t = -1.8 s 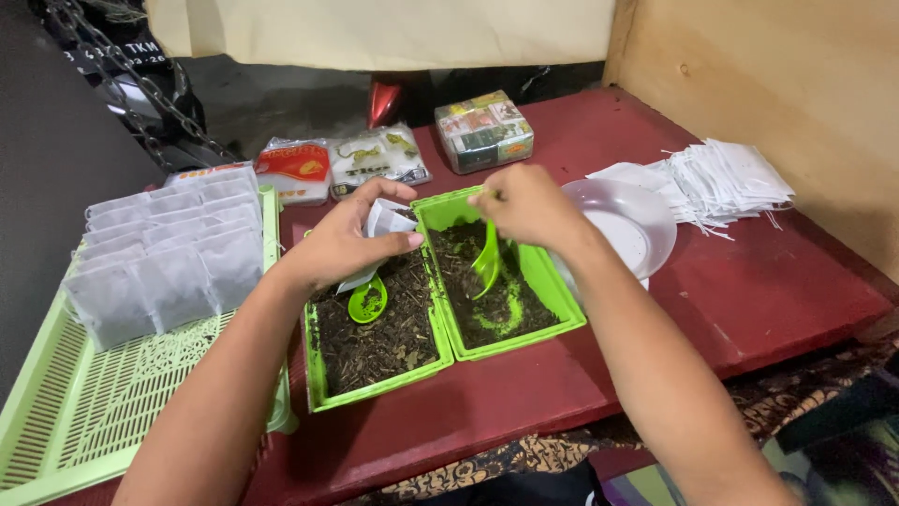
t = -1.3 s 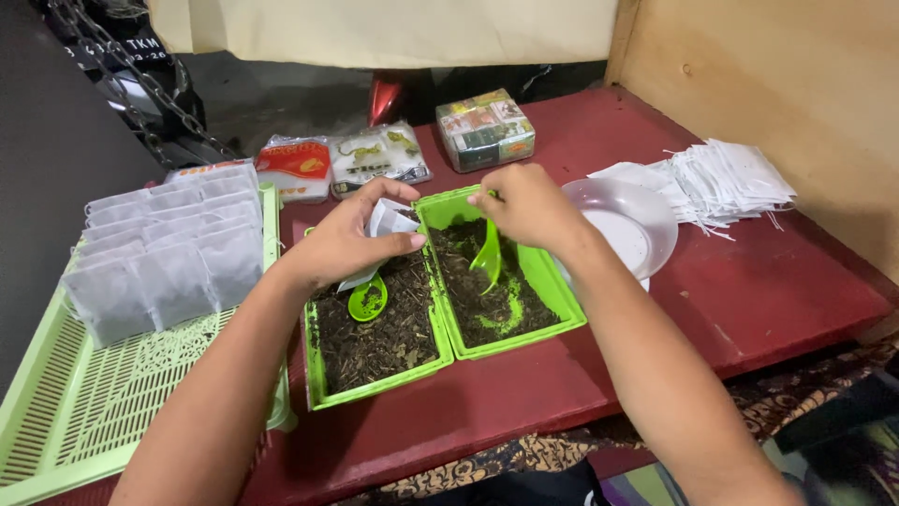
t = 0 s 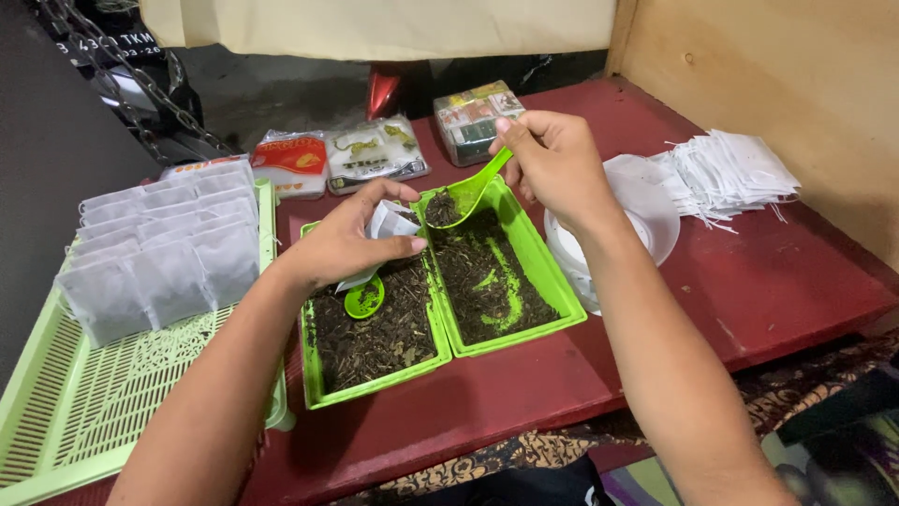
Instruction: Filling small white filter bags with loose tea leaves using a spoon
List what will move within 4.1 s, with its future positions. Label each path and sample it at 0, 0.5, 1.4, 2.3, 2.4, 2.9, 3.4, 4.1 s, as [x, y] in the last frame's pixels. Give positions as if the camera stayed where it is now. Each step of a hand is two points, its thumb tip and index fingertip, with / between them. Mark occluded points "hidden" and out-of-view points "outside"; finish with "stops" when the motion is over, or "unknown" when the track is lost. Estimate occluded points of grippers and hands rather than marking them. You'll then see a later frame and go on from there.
green plastic spoon: [471, 190] [450, 180] [429, 164] [473, 205] [456, 220] [470, 261] [473, 270] [472, 189]
left hand: [415, 250]/[414, 203] [418, 255]/[414, 209] [423, 249]/[425, 184] [415, 244]/[416, 196] [415, 246]/[415, 197] [416, 242]/[415, 195] [415, 245]/[413, 196] [417, 259]/[417, 206]
right hand: [502, 119]/[494, 146] [493, 119]/[480, 136] [485, 122]/[470, 131] [480, 172]/[482, 183] [476, 205]/[462, 206] [469, 231]/[457, 238] [462, 238]/[459, 253] [493, 132]/[491, 147]

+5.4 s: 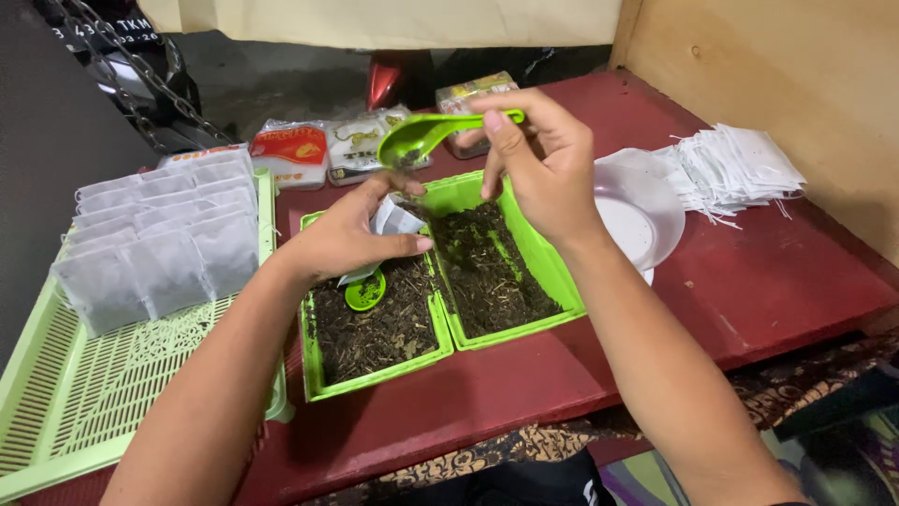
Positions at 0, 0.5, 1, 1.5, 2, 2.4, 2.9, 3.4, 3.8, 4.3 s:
green plastic spoon: [440, 128] [494, 245] [467, 248] stops
white filter bag: [389, 229] [378, 207] [392, 204] [409, 217] [425, 214] [422, 216] [429, 186] [426, 184] [429, 189] [410, 208]
left hand: [425, 243]/[418, 194] [413, 237]/[399, 176] [429, 230]/[412, 149] [444, 248]/[420, 148] [407, 205]/[409, 194] [416, 205]/[405, 204] [405, 185]/[391, 185] [408, 185]/[392, 185] [405, 188]/[388, 188] [433, 257]/[422, 171]
right hand: [488, 118]/[472, 108] [478, 189]/[488, 204] [414, 232]/[392, 189] [428, 205]/[421, 203] [439, 177]/[425, 181] [435, 202]/[424, 182] [459, 151]/[459, 110] [451, 157]/[446, 123] [457, 161]/[451, 136] [436, 172]/[427, 148]

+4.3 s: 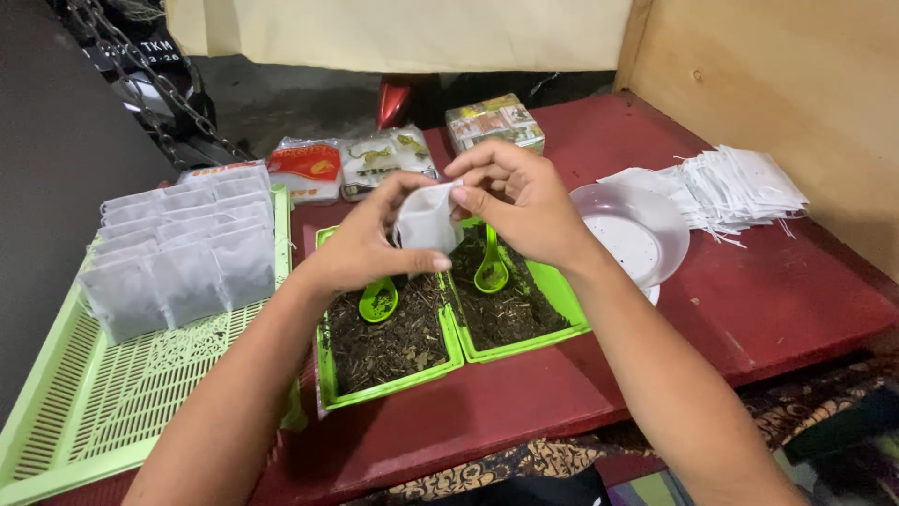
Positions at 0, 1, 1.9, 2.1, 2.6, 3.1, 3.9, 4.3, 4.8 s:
green plastic spoon: [490, 259] [491, 264] [485, 217] [509, 238] [520, 283] [485, 282] [488, 223] stops
white filter bag: [427, 225] [421, 242] [417, 237] [416, 236] [414, 236] [414, 236] [411, 245] [414, 250] [416, 252]
left hand: [449, 272]/[438, 190] [434, 271]/[429, 237] [434, 268]/[423, 238] [433, 269]/[422, 239] [431, 268]/[419, 239] [431, 268]/[420, 241] [413, 270]/[409, 236] stops
right hand: [454, 192]/[445, 169] [485, 242]/[481, 244] [482, 192]/[477, 184] [485, 206]/[478, 204] [476, 253]/[489, 259] [467, 242]/[469, 252] [502, 163]/[502, 172] stops

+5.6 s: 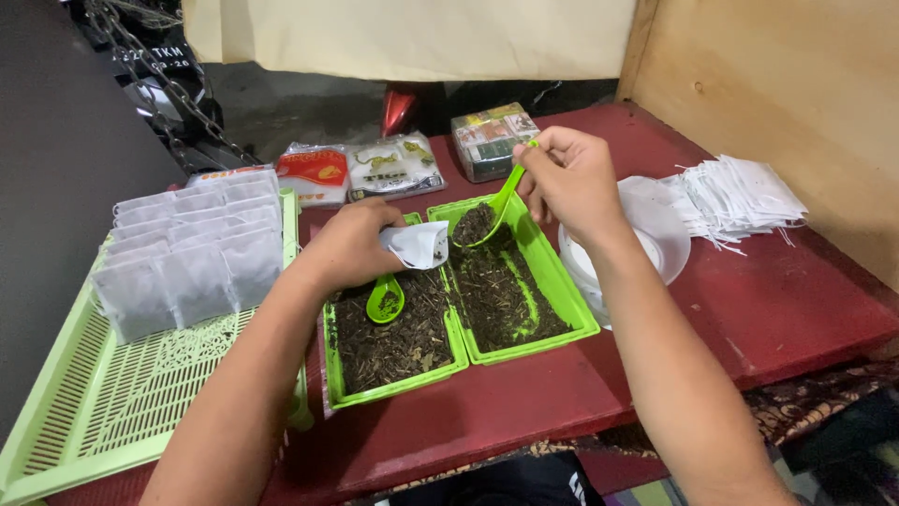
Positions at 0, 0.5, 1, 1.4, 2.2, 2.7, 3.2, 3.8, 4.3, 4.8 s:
green plastic spoon: [496, 204] [486, 208] [501, 225] [496, 226] [490, 264] [492, 229] [486, 236] [469, 206] [452, 177] [498, 210]
white filter bag: [414, 246] [412, 247] [412, 246] [412, 248] [413, 249] [415, 250] [416, 251] [411, 240] [402, 217] [399, 215]
left hand: [405, 262]/[404, 237] [404, 261]/[401, 239] [405, 259]/[400, 242] [405, 262]/[399, 242] [403, 263]/[398, 241] [402, 261]/[401, 240] [406, 261]/[400, 242] [409, 261]/[399, 242] [421, 239]/[400, 225] [418, 230]/[406, 221]
right hand: [519, 150]/[520, 164] [515, 160]/[511, 171] [515, 178]/[512, 186] [512, 177]/[509, 187] [489, 208]/[493, 221] [509, 172]/[508, 188] [507, 170]/[507, 187] [498, 163]/[495, 180] [486, 163]/[478, 158] [520, 155]/[519, 164]

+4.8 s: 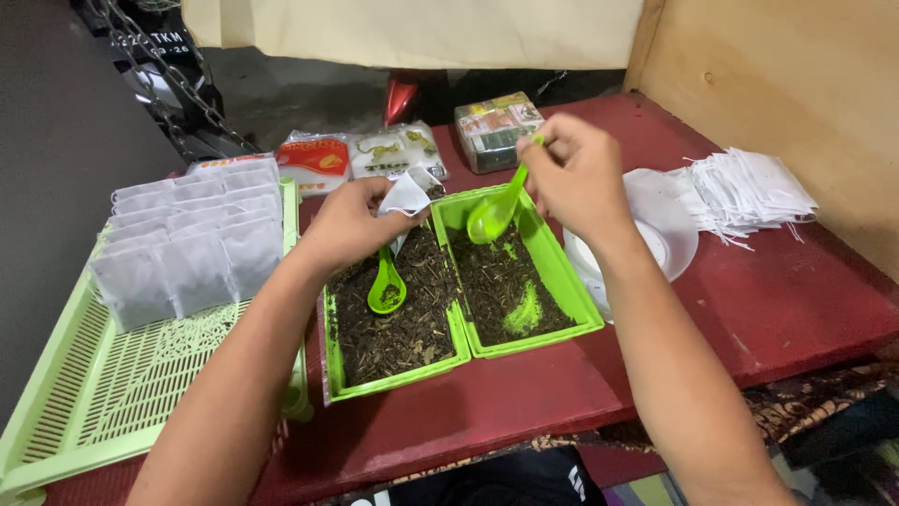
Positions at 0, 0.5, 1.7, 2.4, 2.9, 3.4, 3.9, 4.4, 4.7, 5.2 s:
green plastic spoon: [504, 201] [512, 259] [506, 266] stops
white filter bag: [403, 205] [411, 201] [450, 225] [437, 218] [454, 202] [460, 196] [446, 204] [447, 205] [439, 187] [437, 177]
left hand: [422, 220]/[409, 211] [433, 208]/[427, 206] [434, 208]/[432, 206] [407, 176]/[407, 176] [444, 237]/[432, 183] [438, 233]/[418, 171] [453, 257]/[444, 193] [450, 244]/[451, 223] [446, 231]/[446, 204] [444, 214]/[444, 205]
right hand: [528, 144]/[526, 154] [503, 201]/[510, 188] [456, 207]/[455, 211] [477, 194]/[471, 189] [483, 180]/[478, 180] [487, 174]/[488, 178] [484, 177]/[476, 176] [479, 173]/[472, 172] [454, 219]/[449, 196] [450, 210]/[447, 200]

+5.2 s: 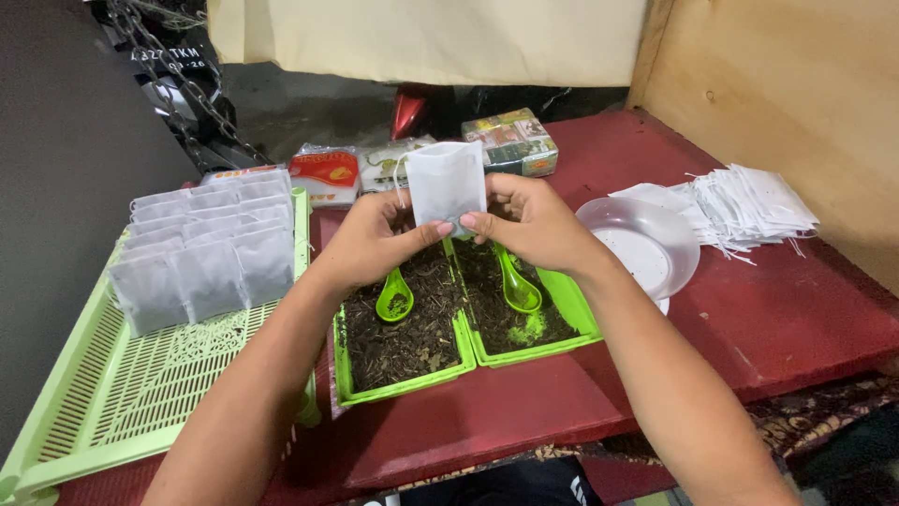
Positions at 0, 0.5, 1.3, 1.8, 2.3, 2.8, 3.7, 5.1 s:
green plastic spoon: [513, 275] [513, 275] [513, 275] [513, 275] [515, 283] [507, 287] [507, 258] [505, 296]
white filter bag: [447, 188] [450, 175] [444, 170] [423, 188] [420, 187] [425, 193] [427, 195] [437, 200]
left hand: [453, 224]/[454, 215] [450, 225]/[455, 210] [445, 210]/[442, 207] [452, 229]/[448, 218] [447, 224]/[446, 204] [446, 232]/[444, 218] [446, 234]/[437, 226] [445, 246]/[445, 221]
right hand: [459, 220]/[456, 211] [468, 212]/[465, 208] [464, 211]/[463, 203] [458, 230]/[460, 224] [487, 245]/[498, 238] [483, 279]/[487, 269] [490, 229]/[519, 232] [478, 265]/[489, 258]

